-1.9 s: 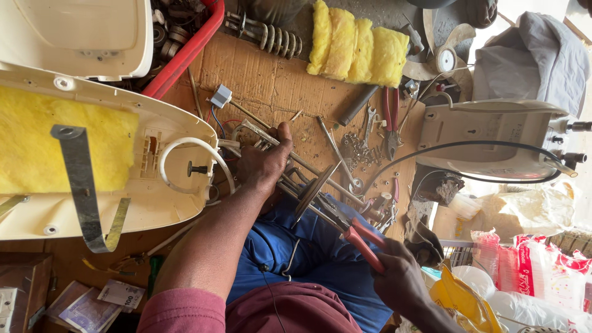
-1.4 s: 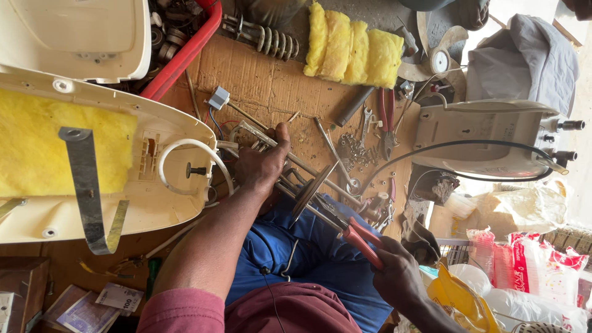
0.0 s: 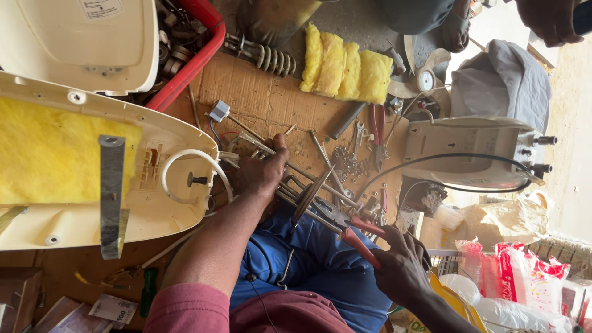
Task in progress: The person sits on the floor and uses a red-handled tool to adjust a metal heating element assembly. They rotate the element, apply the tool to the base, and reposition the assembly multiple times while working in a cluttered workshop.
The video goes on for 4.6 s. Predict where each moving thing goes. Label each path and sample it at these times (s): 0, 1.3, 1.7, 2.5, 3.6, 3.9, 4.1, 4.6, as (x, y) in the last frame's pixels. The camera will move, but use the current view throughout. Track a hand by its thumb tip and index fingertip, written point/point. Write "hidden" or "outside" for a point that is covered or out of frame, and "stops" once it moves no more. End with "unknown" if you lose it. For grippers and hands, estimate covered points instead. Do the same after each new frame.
left hand: (284, 139)/(260, 159) (286, 131)/(276, 145) (288, 136)/(262, 152) (288, 136)/(266, 149) (285, 138)/(261, 154) (285, 136)/(260, 152) (286, 138)/(260, 150) (289, 140)/(266, 157)
right hand: (376, 265)/(369, 257) (383, 265)/(371, 260) (373, 264)/(370, 258) (376, 258)/(369, 254) (379, 259)/(368, 251) (371, 251)/(363, 229) (375, 253)/(372, 216) (382, 259)/(359, 238)

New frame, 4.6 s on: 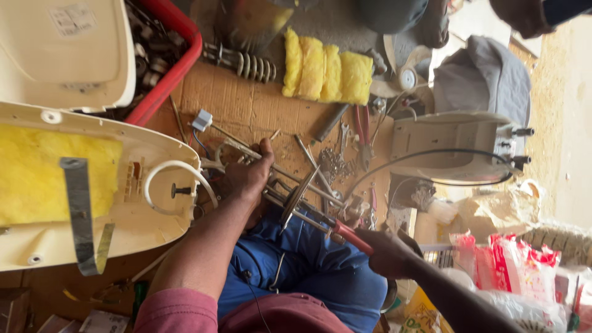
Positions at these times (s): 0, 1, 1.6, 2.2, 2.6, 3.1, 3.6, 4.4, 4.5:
metal heating element assembly with flange: (284, 186) (295, 169) (299, 164) (258, 152) (249, 147) (249, 158) stops
red-handled pliers: (343, 231) (367, 201) (370, 201) (293, 212) (281, 210) (275, 222) stops
left hand: (277, 144)/(255, 162) (312, 182)/(304, 169) (338, 174)/(326, 156) (270, 177)/(268, 160) (270, 126)/(227, 141) (259, 144)/(250, 162) (246, 157)/(244, 167) (247, 160)/(246, 171) (250, 156)/(249, 171)
right hand: (376, 256)/(352, 237) (407, 234)/(388, 226) (407, 239)/(386, 225) (308, 265)/(295, 256) (284, 257)/(282, 249) (276, 263)/(275, 252) (286, 267)/(279, 264) (280, 266)/(277, 272) (289, 269)/(280, 270)

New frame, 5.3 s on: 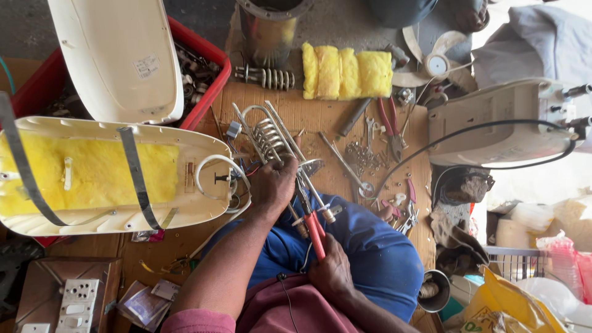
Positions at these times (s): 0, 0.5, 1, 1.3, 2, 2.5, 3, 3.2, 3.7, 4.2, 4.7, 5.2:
metal heating element assembly with flange: (284, 159) (280, 161) (282, 157) (281, 157) (284, 156) (277, 155) (274, 156) (273, 158) (271, 150) (273, 153) (270, 157) (266, 158)
red-handled pliers: (313, 225) (313, 228) (315, 220) (313, 223) (320, 215) (311, 216) (310, 220) (310, 220) (308, 208) (313, 214) (310, 222) (307, 223)
left hand: (292, 156)/(288, 166) (286, 166)/(283, 175) (291, 155)/(291, 168) (290, 158)/(288, 170) (290, 155)/(293, 166) (295, 154)/(285, 166) (284, 161)/(279, 167) (282, 161)/(276, 169) (283, 149)/(277, 157) (295, 144)/(282, 163) (280, 160)/(277, 164) (276, 163)/(273, 175)
right hand: (320, 258)/(322, 234) (324, 265)/(317, 259) (322, 256)/(329, 219) (320, 255)/(322, 234) (328, 259)/(317, 243) (312, 247)/(325, 215) (321, 254)/(317, 230) (316, 263)/(307, 252) (314, 239)/(318, 206) (321, 243)/(324, 224) (324, 256)/(320, 231) (318, 270)/(308, 256)

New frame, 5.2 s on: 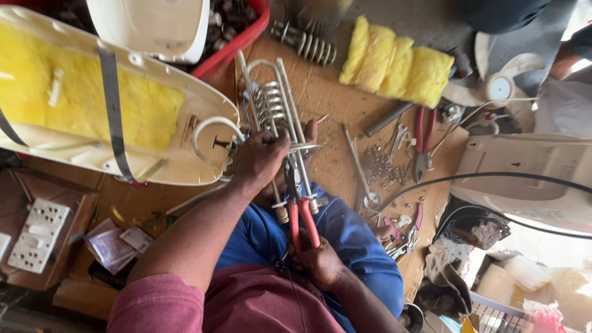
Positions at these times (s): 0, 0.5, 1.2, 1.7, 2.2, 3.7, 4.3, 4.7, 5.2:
metal heating element assembly with flange: (279, 132) (282, 131) (288, 131) (300, 136) (299, 134) (291, 132) (277, 134) (270, 134) (268, 135)
red-handled pliers: (301, 210) (310, 202) (312, 207) (321, 214) (318, 208) (316, 209) (297, 210) (291, 215) (290, 221)
left hand: (287, 141)/(281, 152) (294, 138)/(288, 138) (307, 139)/(298, 138) (333, 142)/(321, 145) (318, 118)/(327, 139) (320, 121)/(290, 142) (303, 139)/(281, 141) (292, 144)/(277, 150) (290, 143)/(279, 151)
right hand: (296, 259)/(292, 242) (306, 238)/(316, 209) (301, 241)/(312, 211) (311, 228)/(315, 216) (305, 224)/(313, 188) (307, 246)/(329, 213) (290, 246)/(309, 225) (289, 252)/(304, 230) (294, 263)/(300, 238)

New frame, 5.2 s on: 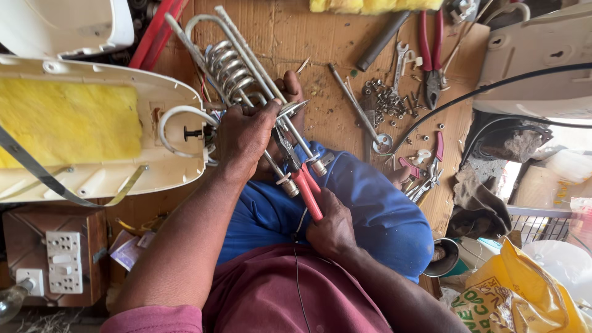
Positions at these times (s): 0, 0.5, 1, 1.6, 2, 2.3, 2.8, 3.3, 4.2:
metal heating element assembly with flange: (252, 100) (257, 98) (269, 89) (271, 87) (272, 84) (277, 83) (281, 86) stops
red-handled pliers: (303, 180) (305, 180) (324, 171) (324, 164) (326, 162) (331, 159) (330, 158) (326, 164) (333, 172)
left hand: (277, 102)/(269, 114) (280, 103)/(270, 117) (298, 75)/(266, 96) (302, 69)/(273, 96) (303, 70)/(278, 96) (308, 67)/(291, 93) (311, 75)/(290, 99) (308, 69)/(281, 96) (315, 88)/(281, 100)
right hand: (318, 220)/(318, 194) (313, 227)/(308, 219) (323, 206)/(325, 181) (322, 195)/(324, 175) (323, 192)/(328, 178) (331, 188)/(332, 170) (320, 191)/(346, 158) (319, 198)/(331, 179) (329, 213)/(337, 194)

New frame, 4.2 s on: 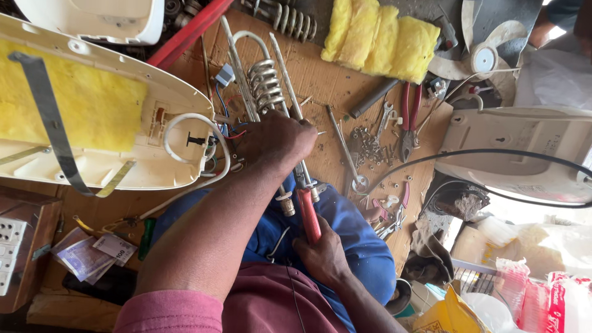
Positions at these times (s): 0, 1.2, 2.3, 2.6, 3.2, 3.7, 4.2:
metal heating element assembly with flange: (276, 116) (262, 119) (269, 114) (274, 108) (281, 107) (284, 108) (288, 115)
red-handled pliers: (306, 203) (284, 208) (298, 192) (315, 192) (317, 188) (319, 190) (319, 197)
left hand: (307, 123)/(273, 126) (299, 113)/(280, 138) (299, 115)/(280, 132) (312, 110)/(272, 112) (332, 118)/(300, 119) (336, 119)/(287, 112) (337, 126)/(291, 128)
right hand: (297, 242)/(307, 225) (285, 243)/(287, 221) (295, 225)/(291, 215) (309, 217)/(304, 208) (311, 219)/(313, 207) (312, 220)/(313, 209) (313, 235)/(319, 207)

